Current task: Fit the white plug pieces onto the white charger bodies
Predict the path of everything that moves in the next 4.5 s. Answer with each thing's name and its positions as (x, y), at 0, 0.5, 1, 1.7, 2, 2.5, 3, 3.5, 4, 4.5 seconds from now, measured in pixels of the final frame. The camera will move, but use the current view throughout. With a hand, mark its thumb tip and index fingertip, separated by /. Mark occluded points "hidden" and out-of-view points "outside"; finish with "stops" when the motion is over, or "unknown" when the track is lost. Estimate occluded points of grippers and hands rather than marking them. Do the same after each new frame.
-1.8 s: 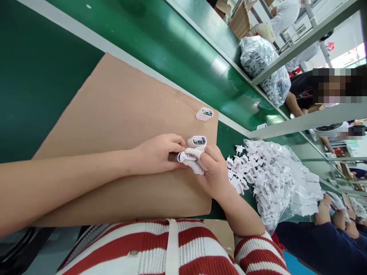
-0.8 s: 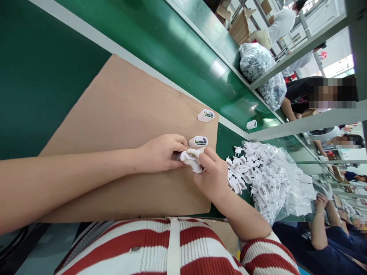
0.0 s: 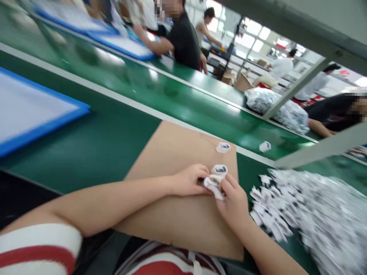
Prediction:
white charger body: (203, 182) (215, 182) (213, 185) (220, 151) (205, 119) (203, 123) stops
white plug piece: (210, 182) (228, 183) (228, 185) (227, 151) (206, 116) (201, 116) stops
white charger body: (223, 147) (223, 147) (223, 147) (223, 147) (223, 147) (223, 147) (233, 148) (217, 197) (216, 192) (208, 193)
white plug piece: hidden hidden hidden hidden (267, 181) (285, 188) (286, 192) (303, 204) (233, 194) (217, 192)
left hand: (213, 192)/(210, 186) (214, 187)/(216, 182) (212, 190)/(211, 188) (213, 151)/(207, 143) (202, 121)/(197, 116) (227, 150)/(221, 141) (238, 159)/(235, 147) (215, 201)/(230, 185) (219, 201)/(220, 195) (216, 197)/(215, 199)
right hand: (216, 183)/(214, 189) (222, 184)/(219, 178) (217, 187)/(220, 184) (254, 173)/(252, 163) (263, 183)/(257, 173) (252, 182)/(255, 167) (251, 180)/(254, 166) (266, 182)/(254, 171) (233, 194)/(231, 191) (226, 194)/(223, 200)

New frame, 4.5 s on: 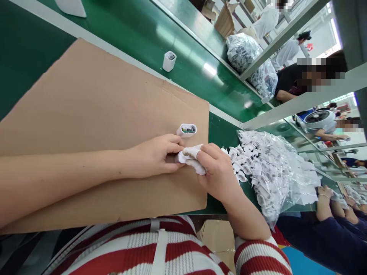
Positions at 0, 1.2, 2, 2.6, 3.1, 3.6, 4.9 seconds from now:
white charger body: (174, 158) hidden (176, 156) (159, 21) (195, 45) stops
white plug piece: (183, 157) (187, 153) (185, 157) (158, 28) outside hidden hidden
white charger body: (169, 61) (169, 61) (169, 61) (169, 61) (185, 115) (200, 167) (175, 155)
white plug piece: hidden hidden hidden (238, 148) (262, 155) (312, 178) (186, 151)
right hand: (196, 158)/(191, 164) (197, 154)/(194, 153) (195, 158)/(191, 153) (229, 146)/(223, 142) (217, 147)/(218, 141) (226, 148)/(226, 138) (191, 156)/(190, 158)

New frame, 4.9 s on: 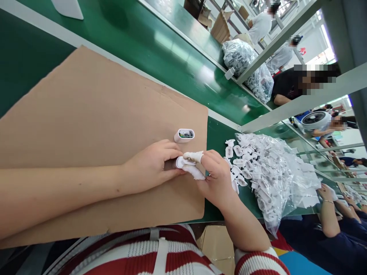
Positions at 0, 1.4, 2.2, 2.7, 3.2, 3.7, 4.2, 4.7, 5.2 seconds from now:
white charger body: (184, 135) (184, 135) (184, 135) (186, 137) (191, 157) (180, 158) (180, 158) (181, 158) (186, 157)
white charger body: (172, 163) (173, 166) (147, 50) (144, 35) (144, 35) (144, 35) (144, 35) hidden hidden
white plug piece: (182, 162) (186, 167) (150, 38) (142, 17) (142, 17) hidden hidden hidden hidden
white plug piece: hidden hidden (220, 155) (222, 151) (202, 153) (191, 157) (191, 157) (191, 157) (194, 155)
left hand: (187, 168)/(187, 164) (188, 169)/(188, 165) (156, 64)/(144, 47) (193, 154)/(189, 133) (198, 165)/(195, 158) (195, 162)/(193, 160) (195, 163)/(193, 159) (195, 162)/(194, 159) (192, 162)/(197, 146)
right hand: (189, 162)/(188, 165) (188, 163)/(187, 158) (227, 157)/(216, 149) (220, 152)/(217, 148) (206, 155)/(203, 150) (203, 158)/(200, 161) (203, 159)/(199, 162) (203, 158)/(199, 161) (204, 157)/(200, 153)

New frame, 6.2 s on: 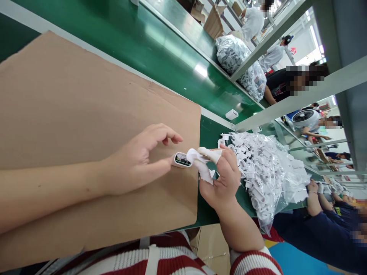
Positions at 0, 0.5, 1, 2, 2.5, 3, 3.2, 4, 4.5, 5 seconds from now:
white charger body: (181, 160) (167, 160) (166, 160) (166, 160) (179, 167) (145, 56) (144, 54) (130, 37) stops
white plug piece: hidden (172, 157) (164, 155) (165, 160) (193, 171) (144, 44) (142, 42) (126, 16) (126, 16) hidden
white charger body: (232, 115) (232, 115) (232, 115) (232, 115) (232, 115) (232, 115) (232, 115) (197, 166) (178, 160) (167, 159)
white plug piece: hidden hidden hidden hidden hidden (225, 152) (222, 145) (207, 148) (183, 155) (178, 157)
left hand: (176, 158)/(181, 146) (180, 164)/(178, 163) (178, 163)/(179, 162) (180, 164)/(179, 162) (187, 170)/(183, 163) (159, 61)/(140, 58) (182, 71)/(164, 56) (187, 167)/(182, 152) (186, 165)/(182, 158) (186, 163)/(180, 161)
right hand: (201, 163)/(198, 157) (192, 163)/(187, 165) (193, 161)/(189, 164) (195, 160)/(190, 166) (189, 162)/(186, 158) (223, 151)/(219, 140) (220, 140)/(218, 137) (212, 151)/(209, 143) (188, 157)/(189, 152) (186, 156)/(181, 155)

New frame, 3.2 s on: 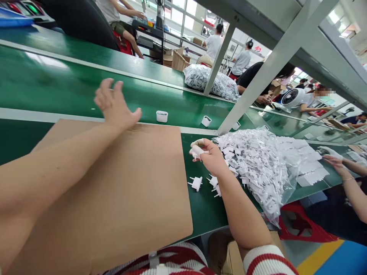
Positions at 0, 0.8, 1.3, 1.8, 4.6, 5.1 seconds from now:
white charger body: (118, 109) (91, 112) (91, 112) (91, 112) hidden hidden
white plug piece: (114, 103) (85, 104) (85, 104) hidden hidden hidden
white charger body: (162, 116) (161, 173) (145, 174) (134, 176) (18, 98) (18, 98)
white plug piece: (196, 152) (180, 158) (159, 171) (156, 173) hidden (69, 93)
white charger body: (206, 121) (206, 121) (206, 121) (206, 121) (168, 171) (158, 171)
white plug piece: hidden hidden hidden hidden (198, 158) (155, 155)
left hand: (148, 109)/(136, 103) (169, 180)/(165, 169) (166, 178)/(166, 174) (165, 176)/(164, 177) (166, 175)/(171, 160) (167, 178)/(168, 170)
right hand: (192, 148)/(192, 146) (178, 159)/(180, 154) (164, 170)/(165, 167) (163, 170)/(159, 171) (184, 160)/(184, 150) (170, 164)/(177, 148)

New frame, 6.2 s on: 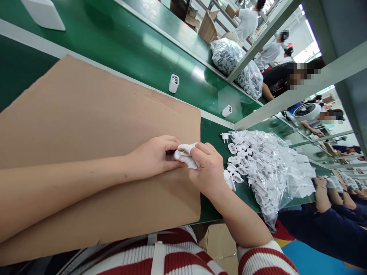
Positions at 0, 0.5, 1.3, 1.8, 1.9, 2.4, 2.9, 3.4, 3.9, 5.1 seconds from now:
white charger body: (171, 155) (179, 112) (120, 43) (120, 43) (120, 43) (120, 43) (120, 43) (120, 43) hidden hidden
white plug piece: (180, 154) (183, 107) (123, 27) (123, 27) (123, 27) (123, 27) (123, 27) hidden hidden hidden
white charger body: (174, 83) (174, 83) (163, 69) (180, 145) (180, 145) (178, 144) (177, 146) (177, 151) (166, 150) hidden
white plug piece: hidden hidden (218, 141) (202, 155) (201, 158) (189, 155) (206, 150) (198, 148) (176, 150) hidden
left hand: (188, 161)/(181, 159) (178, 118)/(172, 108) (176, 79)/(160, 74) (182, 152)/(181, 142) (181, 152)/(180, 143) (179, 150)/(176, 145) (180, 152)/(180, 148) (182, 159)/(183, 150) (180, 157)/(175, 156) unknown
right hand: (193, 157)/(187, 161) (218, 143)/(218, 130) (220, 146)/(220, 137) (206, 155)/(198, 141) (205, 155)/(196, 143) (192, 160)/(194, 158) (197, 159)/(204, 139) (190, 152)/(198, 139) (184, 152)/(177, 146) (211, 165)/(216, 150)

